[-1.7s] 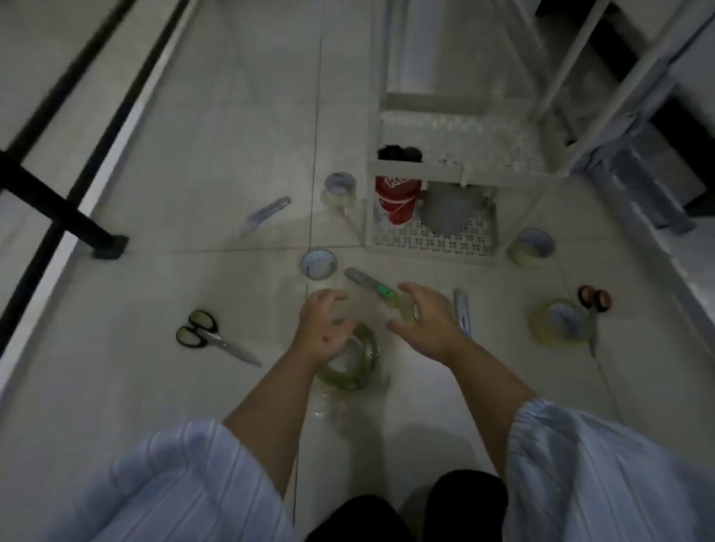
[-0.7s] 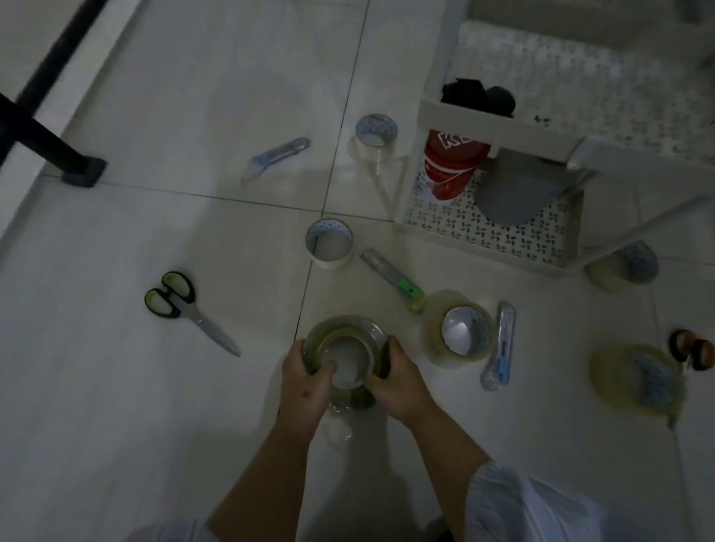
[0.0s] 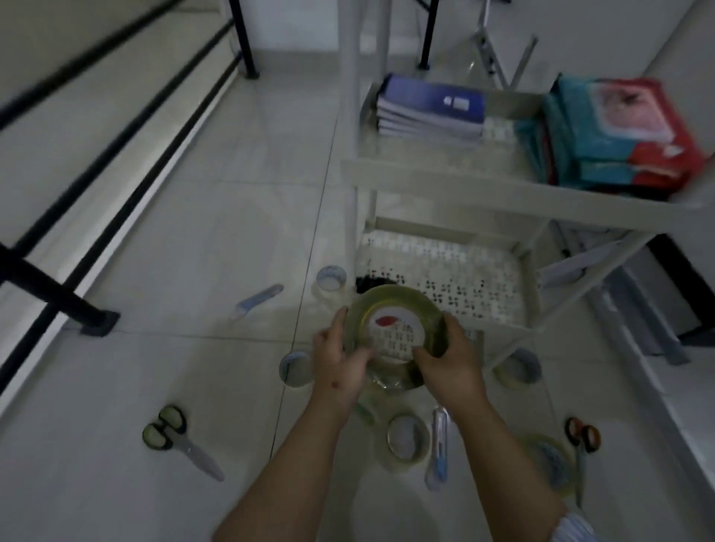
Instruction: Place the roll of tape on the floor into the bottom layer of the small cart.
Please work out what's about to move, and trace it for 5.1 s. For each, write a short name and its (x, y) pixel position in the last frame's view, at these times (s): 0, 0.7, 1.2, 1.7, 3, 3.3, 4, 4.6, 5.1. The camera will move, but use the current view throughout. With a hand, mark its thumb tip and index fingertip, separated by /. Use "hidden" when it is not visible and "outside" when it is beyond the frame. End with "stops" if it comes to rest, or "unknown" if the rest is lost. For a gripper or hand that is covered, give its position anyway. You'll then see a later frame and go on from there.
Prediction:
large yellow-green tape roll: (394, 333) (425, 239) (408, 246) (399, 245) (389, 243) stops
clear yellowish tape roll: (403, 438) (403, 438) (403, 438) (403, 438) (403, 438) (404, 439) (412, 388) (465, 299) (460, 247)
left hand: (373, 341)/(351, 301) (414, 240)/(404, 225) (410, 244)/(389, 232) (401, 259)/(373, 235) (404, 443)/(392, 396) (392, 470)/(382, 421) (409, 419)/(389, 379) (464, 329)/(439, 288) (467, 273)/(455, 240)
right hand: (413, 340)/(424, 306) (439, 241)/(454, 222) (422, 249)/(434, 237) (413, 250)/(422, 238) (420, 434)/(427, 383) (408, 469)/(419, 412) (411, 413)/(429, 372) (461, 336)/(490, 284) (455, 271)/(462, 234)

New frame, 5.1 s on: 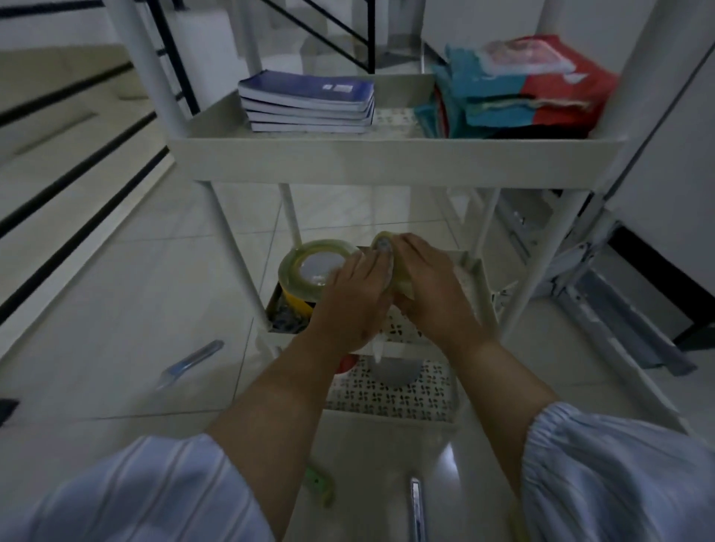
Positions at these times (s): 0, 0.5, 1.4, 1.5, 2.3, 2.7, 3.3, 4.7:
yellow packing tape roll: (545, 535) (545, 535) (545, 535) (545, 535) (545, 535) (545, 535) (562, 534) (430, 279)
left hand: (395, 286)/(382, 251) (373, 274)/(360, 237) (367, 275)/(357, 229) (365, 280)/(356, 235) outside/(475, 496) outside/(522, 514) outside/(531, 508) (410, 321)/(413, 264)
right hand: (386, 288)/(386, 243) (368, 280)/(377, 237) (384, 287)/(390, 230) (384, 289)/(389, 233) outside/(546, 491) outside outside/(582, 531) (422, 304)/(441, 253)

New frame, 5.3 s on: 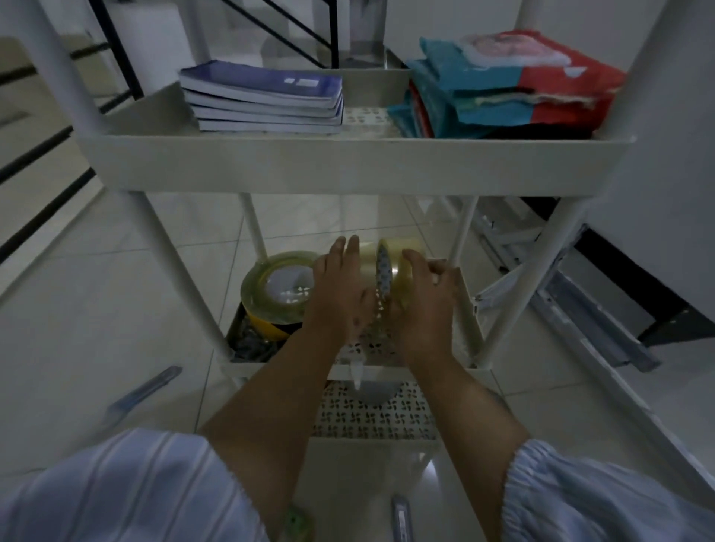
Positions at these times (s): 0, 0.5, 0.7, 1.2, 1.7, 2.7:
clear yellowish tape roll: (366, 260) (362, 268) (360, 271) (360, 273) (360, 273) (355, 268)
left hand: (369, 281)/(351, 230) (368, 285)/(361, 242) (353, 290)/(357, 243) (353, 287)/(354, 244) (355, 290)/(355, 241) (482, 488)/(477, 437)
right hand: (396, 285)/(401, 249) (390, 292)/(396, 252) (383, 292)/(391, 249) (393, 285)/(394, 249) (392, 289)/(397, 244) (507, 465)/(503, 425)

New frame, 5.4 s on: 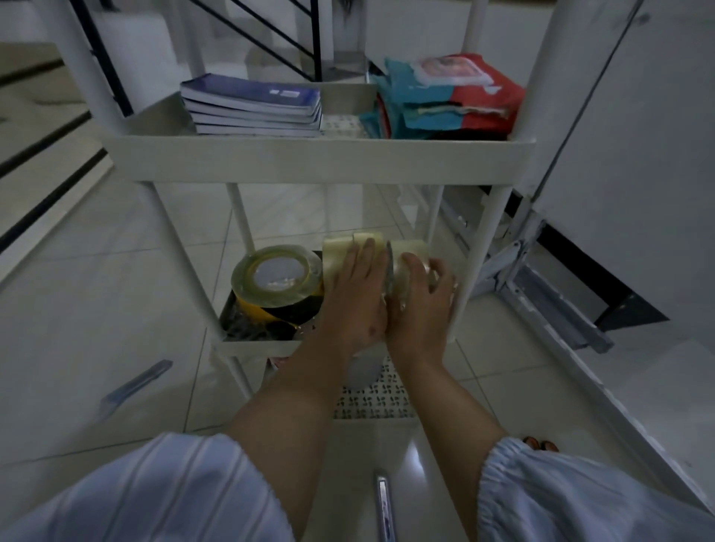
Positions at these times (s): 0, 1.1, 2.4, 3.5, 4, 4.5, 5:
thin tape roll with patterned core: (182, 463) (182, 463) (185, 469) (292, 422) (341, 302) (345, 302) (334, 316)
left hand: (382, 292)/(381, 238) (362, 307)/(357, 266) (177, 494)/(149, 474) (275, 445)/(255, 423) (323, 313)/(325, 288) (327, 300)/(323, 289) (314, 340)/(311, 321)
right hand: (396, 279)/(414, 249) (393, 273)/(397, 237) (193, 499)/(202, 453) (301, 428)/(297, 396) (333, 335)/(356, 287) (333, 322)/(352, 286) (333, 337)/(342, 304)

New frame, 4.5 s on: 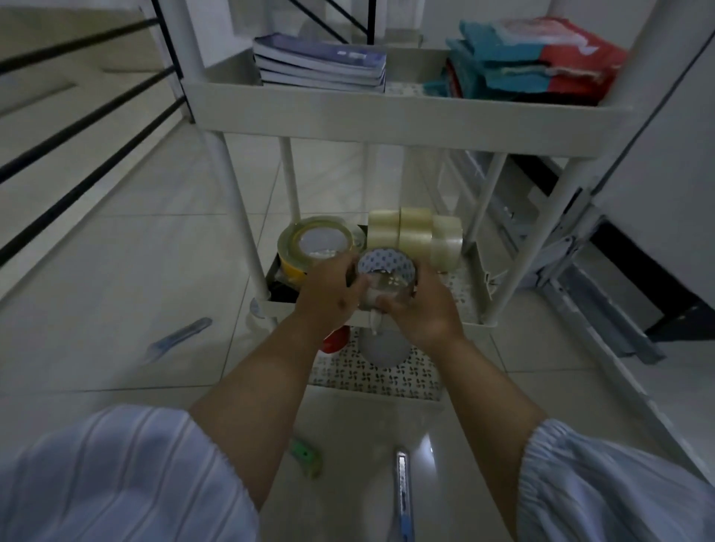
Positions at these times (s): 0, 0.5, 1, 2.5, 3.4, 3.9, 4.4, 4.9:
thin tape roll with patterned core: (385, 277) (374, 289) stops
thin tape roll with patterned core: (258, 312) (258, 312) (258, 312) (226, 320) (371, 324) (459, 278) (441, 289) (436, 292)
left hand: (369, 272)/(366, 261) (355, 308)/(352, 291) (231, 383)/(232, 364) (226, 350)/(207, 318) (367, 421)/(328, 321) (438, 343)/(427, 271) (421, 341)/(418, 282) (423, 350)/(415, 289)
right hand: (373, 294)/(395, 261) (374, 308)/(385, 277) (242, 392)/(242, 368) (232, 348)/(250, 309) (377, 377)/(400, 316) unknown

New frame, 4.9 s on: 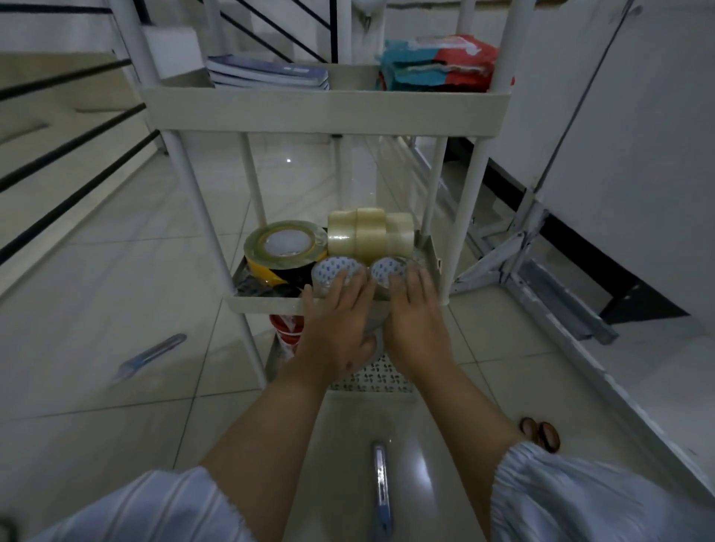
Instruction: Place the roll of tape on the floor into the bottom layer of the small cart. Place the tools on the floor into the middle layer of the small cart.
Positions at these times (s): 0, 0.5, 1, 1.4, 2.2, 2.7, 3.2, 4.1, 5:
blue utility knife: (381, 489) (381, 489) (376, 476) (356, 426) outside (321, 37) (314, 41) hidden hidden
green utility knife: (267, 449) (267, 449) (267, 449) (267, 449) (267, 449) (267, 449) (267, 449) (267, 449) (251, 423)
left hand: (380, 325)/(371, 273) (370, 489)/(356, 434) (381, 518)/(392, 492) (350, 466)/(355, 414) outside (320, 17)/(348, 27) (273, 26)/outside (241, 433)/(234, 411) (260, 437)/(248, 417)
right hand: (395, 303)/(396, 278) (399, 481)/(405, 445) (381, 511)/(379, 489) (358, 454)/(350, 409) outside (310, 65)/(308, 70) (299, 44)/(292, 24) (278, 426)/(275, 403) (256, 451)/(260, 425)

